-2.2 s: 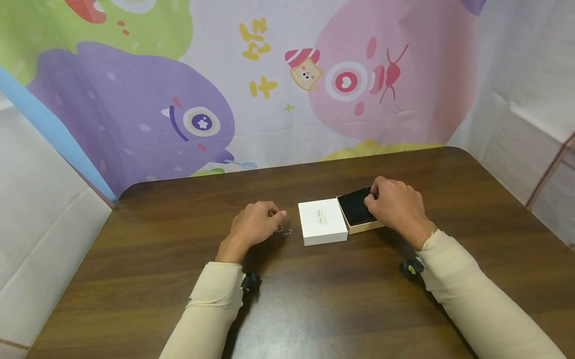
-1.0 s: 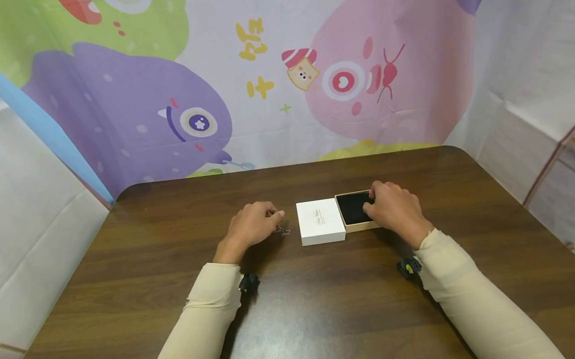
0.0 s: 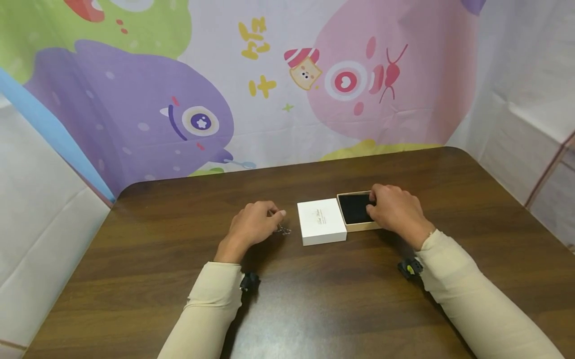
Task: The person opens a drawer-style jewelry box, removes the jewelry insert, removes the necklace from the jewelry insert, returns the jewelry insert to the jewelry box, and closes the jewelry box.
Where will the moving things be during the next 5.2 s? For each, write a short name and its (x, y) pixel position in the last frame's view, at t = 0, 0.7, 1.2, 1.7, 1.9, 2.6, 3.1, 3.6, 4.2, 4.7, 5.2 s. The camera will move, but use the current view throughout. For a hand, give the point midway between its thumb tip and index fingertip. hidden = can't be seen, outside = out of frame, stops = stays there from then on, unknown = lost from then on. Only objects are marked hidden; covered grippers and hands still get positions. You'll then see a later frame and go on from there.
left hand: (281, 213) (282, 213) (284, 214) (285, 215) (286, 215) (294, 219) (298, 221) (302, 226) (303, 229) stops

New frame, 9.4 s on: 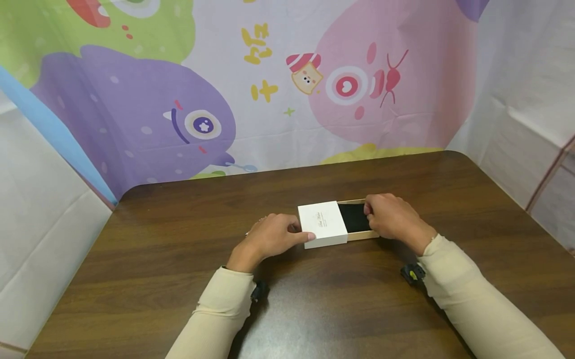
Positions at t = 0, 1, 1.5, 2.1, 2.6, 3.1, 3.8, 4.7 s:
right hand: (362, 213) (353, 214) (348, 213) (347, 214) (346, 214) (345, 213) (344, 214) (341, 215)

